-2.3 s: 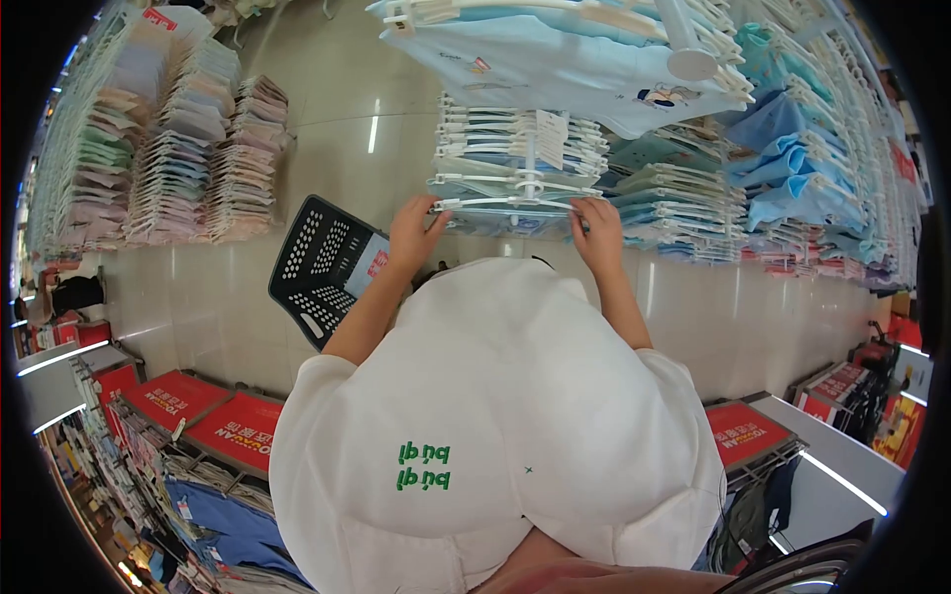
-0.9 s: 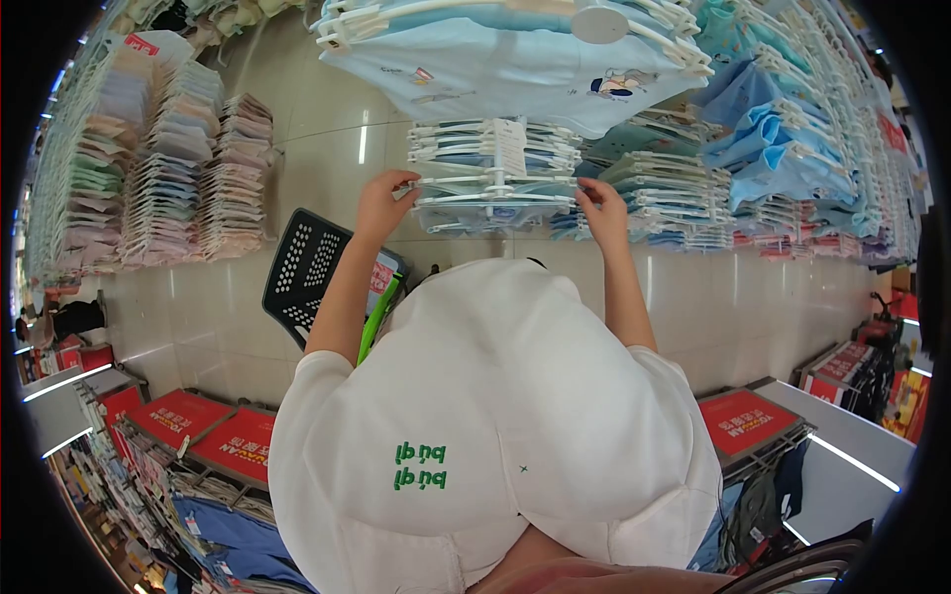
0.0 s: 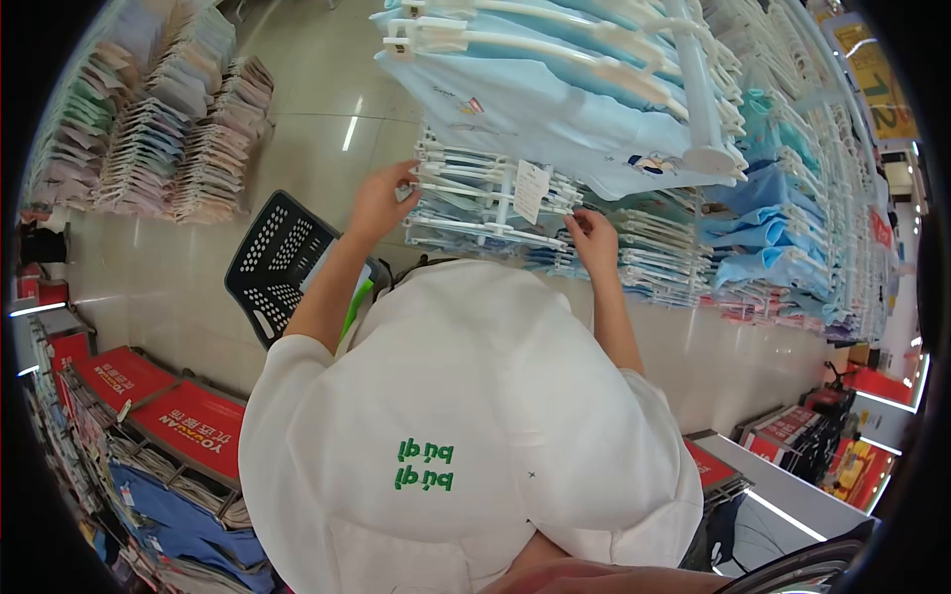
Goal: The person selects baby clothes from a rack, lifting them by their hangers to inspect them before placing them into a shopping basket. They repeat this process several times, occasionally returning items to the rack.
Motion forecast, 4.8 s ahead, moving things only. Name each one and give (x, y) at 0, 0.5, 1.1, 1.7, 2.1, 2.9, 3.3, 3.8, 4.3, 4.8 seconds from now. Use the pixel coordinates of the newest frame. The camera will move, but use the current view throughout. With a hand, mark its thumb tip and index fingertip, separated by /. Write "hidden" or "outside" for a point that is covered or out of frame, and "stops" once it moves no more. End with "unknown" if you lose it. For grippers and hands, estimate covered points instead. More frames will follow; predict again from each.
left hand: (418, 191)/(418, 167) (415, 208)/(414, 187) (422, 219)/(418, 189) (479, 228)/(490, 190) (478, 232)/(486, 196) (487, 218)/(492, 195) (469, 252)/(481, 223) (466, 254)/(484, 220) (471, 253)/(489, 216) (482, 226)/(502, 209)
right hand: (568, 219)/(576, 214) (569, 224)/(579, 217) (569, 237)/(581, 220) (514, 237)/(525, 205) (516, 239)/(530, 204) (514, 216)/(513, 196) (504, 165)/(531, 135) (503, 140)/(536, 103) (495, 154)/(531, 123) (500, 168)/(522, 144)

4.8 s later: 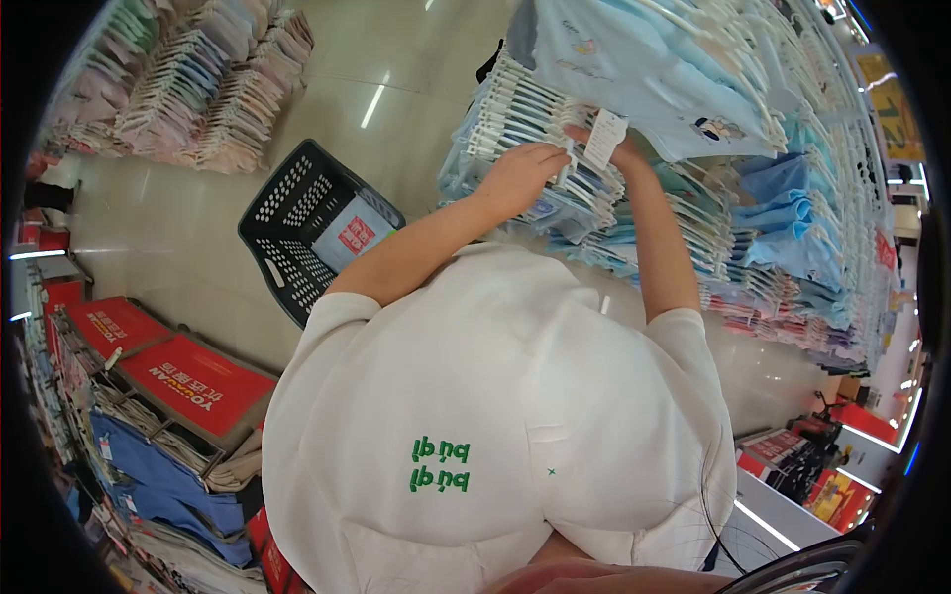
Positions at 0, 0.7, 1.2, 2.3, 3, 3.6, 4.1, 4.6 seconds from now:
left hand: (547, 174)/(569, 161) (571, 148)/(581, 130) (565, 154)/(573, 140) (585, 118)/(575, 94) (580, 119)/(577, 99) (583, 139)/(579, 96) (582, 137)/(586, 94) (583, 149)/(597, 103)
right hand: (565, 127)/(581, 113) (584, 177)/(593, 139) (581, 171)/(592, 149) (604, 209)/(612, 194) (604, 218)/(608, 203) (612, 220)/(615, 209) (599, 219)/(600, 208) (601, 221)/(603, 203)

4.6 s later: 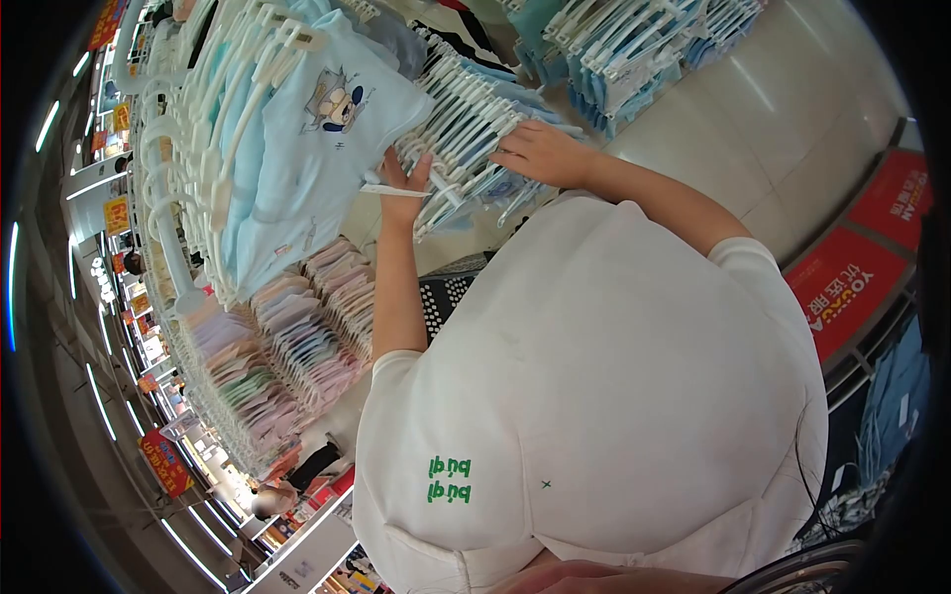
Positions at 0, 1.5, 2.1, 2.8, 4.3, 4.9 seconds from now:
black shopping basket with green handle: (446, 294) (501, 332) (509, 353) (526, 326) (526, 334) (529, 340)
pale blue baby underwear on white hanger: (473, 190) (562, 255) (525, 358) (566, 287) (551, 269) (551, 269)
light blue printed baby underwear on white hanger: hidden (500, 176) (500, 176) (500, 176) (463, 194) (484, 195)
left hand: (433, 156)/(386, 129) (544, 310)/(560, 323) (538, 360)/(523, 354) (578, 335)/(576, 331) (577, 320)/(571, 318) (566, 367)/(561, 362)
right hand: (521, 164)/(497, 157) (618, 228)/(612, 221) (535, 366)/(527, 360) (559, 281)/(551, 277) (507, 156)/(491, 150) (514, 155)/(499, 155)

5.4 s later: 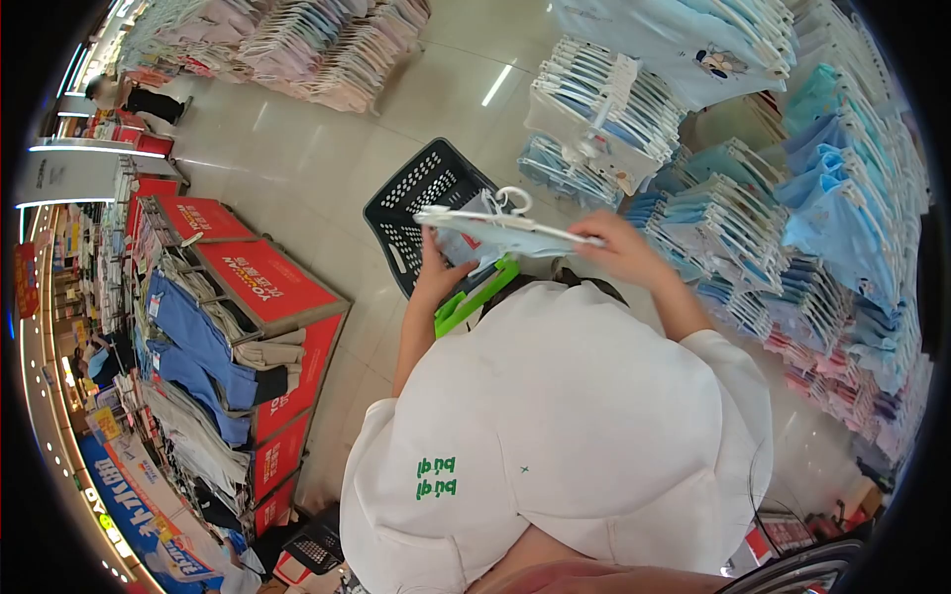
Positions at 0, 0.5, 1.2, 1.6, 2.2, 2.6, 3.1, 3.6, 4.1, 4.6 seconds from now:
light blue printed baby underwear on white hanger: (505, 238) (423, 244) (483, 222) (481, 217) (496, 206) stops
cream baby underwear on white hanger: (591, 143) (591, 143) (591, 143) (591, 143) (597, 147) (601, 144) (593, 146) (597, 168) (511, 197) (442, 253)
left hand: (474, 261)/(439, 225) (379, 219)/(368, 212) (433, 285)/(430, 280) (447, 258)/(444, 252) (577, 130)/(575, 118) (586, 108)/(598, 114) (584, 121)/(609, 135) (598, 166)/(605, 161) (530, 211)/(528, 185) (428, 224)/(432, 223)
right hand: (581, 250)/(572, 237) (460, 246)/(457, 245) (490, 217)/(488, 205) (491, 228)/(493, 219) (664, 179)/(667, 167) (665, 174)/(667, 150) (662, 175)/(661, 165) (639, 202)/(641, 196) (552, 246)/(554, 235) (479, 263)/(486, 264)

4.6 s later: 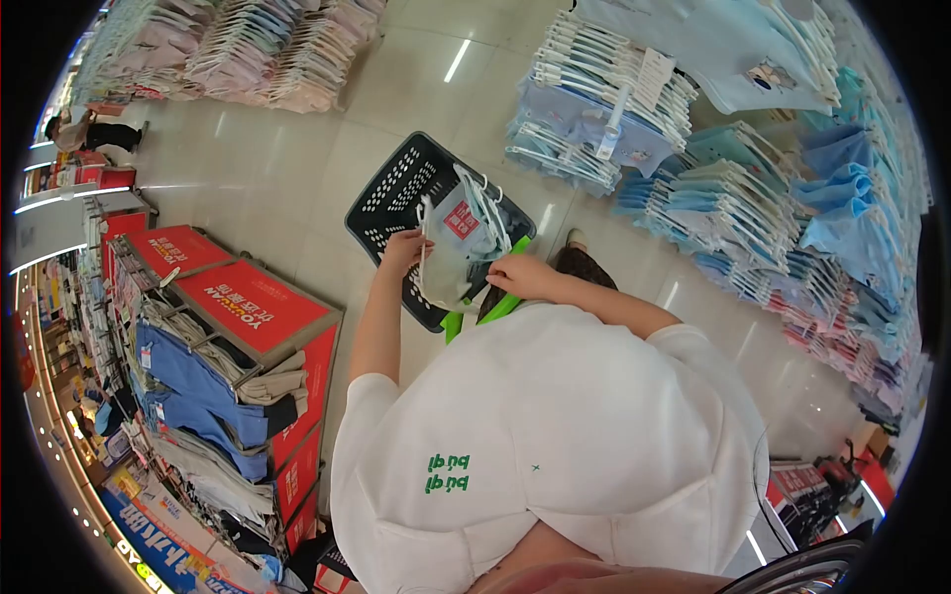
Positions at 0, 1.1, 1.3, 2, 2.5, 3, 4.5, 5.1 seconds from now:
cream baby underwear on white hanger: (444, 267) (477, 217) (479, 213) stops
lavender-blue baby underwear on white hanger: (597, 131) (597, 131) (597, 131) (599, 128) (609, 132) (633, 167) (446, 179) (460, 191)
left hand: (423, 237)/(427, 233) (467, 191)/(464, 185) (478, 197)/(469, 191) (616, 119)/(614, 108) (628, 130)/(626, 121) (661, 161)/(661, 154) (451, 173)/(451, 171) (461, 176)/(458, 180)
right hand: (491, 280)/(497, 278) (492, 275)/(493, 269) (494, 276)/(494, 272) (621, 248)/(617, 246) (667, 247)/(663, 245) (687, 217)/(683, 214) (476, 277)/(485, 279) (479, 274)/(483, 274)

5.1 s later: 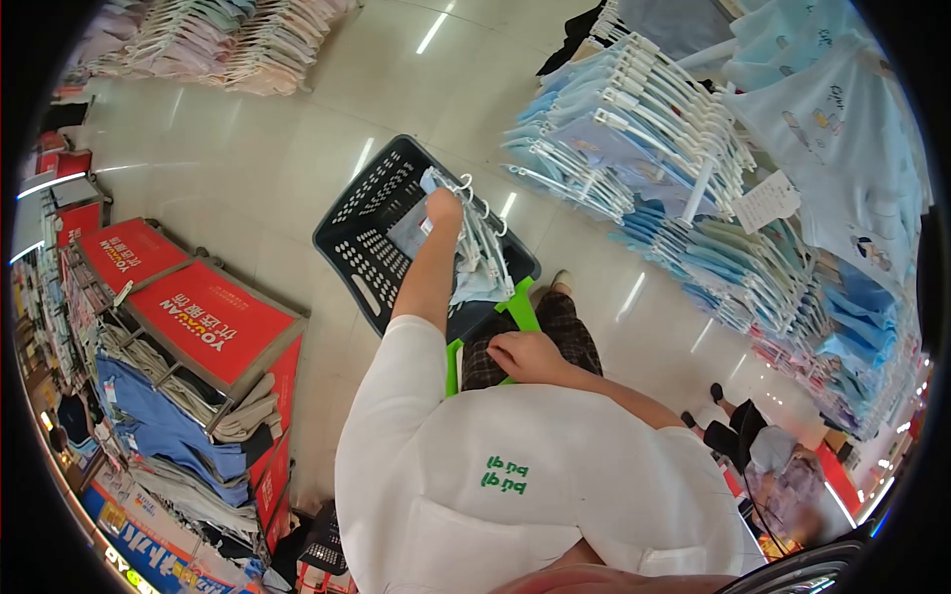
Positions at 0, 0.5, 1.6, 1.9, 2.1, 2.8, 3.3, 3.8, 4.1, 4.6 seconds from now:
lavender-blue baby underwear on white hanger: (453, 215) (451, 226) (457, 241) (457, 241) (457, 241) (457, 241) (457, 241) (457, 241) (457, 241) hidden
lavender-blue baby underwear on white hanger: (651, 160) (651, 160) (639, 164) (649, 176) (659, 198) (692, 284) (540, 275) (372, 302) (378, 254) (456, 212)
left hand: (455, 197)/(451, 200) (461, 210)/(454, 206) (700, 212)/(696, 193) (714, 240)/(714, 220) (724, 272)/(725, 251) (732, 364)/(729, 331) (622, 341)/(616, 316) (389, 321)/(392, 314) (406, 255)/(409, 263) (447, 193)/(441, 201)
right hand: (495, 353)/(497, 349) (499, 350)/(501, 348) (712, 215)/(713, 209) (729, 240)/(728, 234) (740, 269)/(738, 263) (754, 353)/(753, 348) (644, 358)/(637, 345) (484, 346)/(484, 334) (488, 369)/(500, 364) (492, 365)/(495, 360)

